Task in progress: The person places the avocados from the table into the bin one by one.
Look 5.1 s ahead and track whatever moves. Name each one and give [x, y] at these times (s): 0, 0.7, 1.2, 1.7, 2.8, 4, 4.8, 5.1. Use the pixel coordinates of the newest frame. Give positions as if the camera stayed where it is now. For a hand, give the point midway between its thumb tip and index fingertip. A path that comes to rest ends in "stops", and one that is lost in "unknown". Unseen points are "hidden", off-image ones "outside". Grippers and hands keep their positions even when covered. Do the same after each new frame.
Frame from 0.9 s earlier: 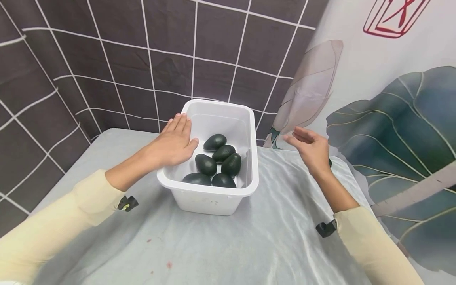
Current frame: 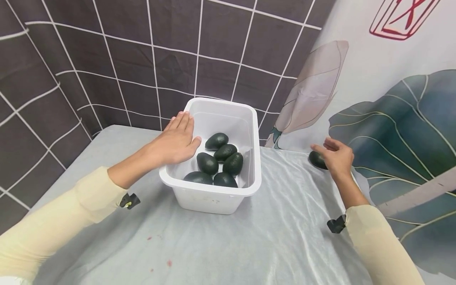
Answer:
dark green avocado: [318, 160] [319, 160] [319, 160] [320, 159] [314, 139] [273, 118] [252, 114] [246, 115]
right hand: [324, 141] [331, 148] [327, 154] [327, 157] [318, 137] [275, 117] [254, 112] [249, 113]

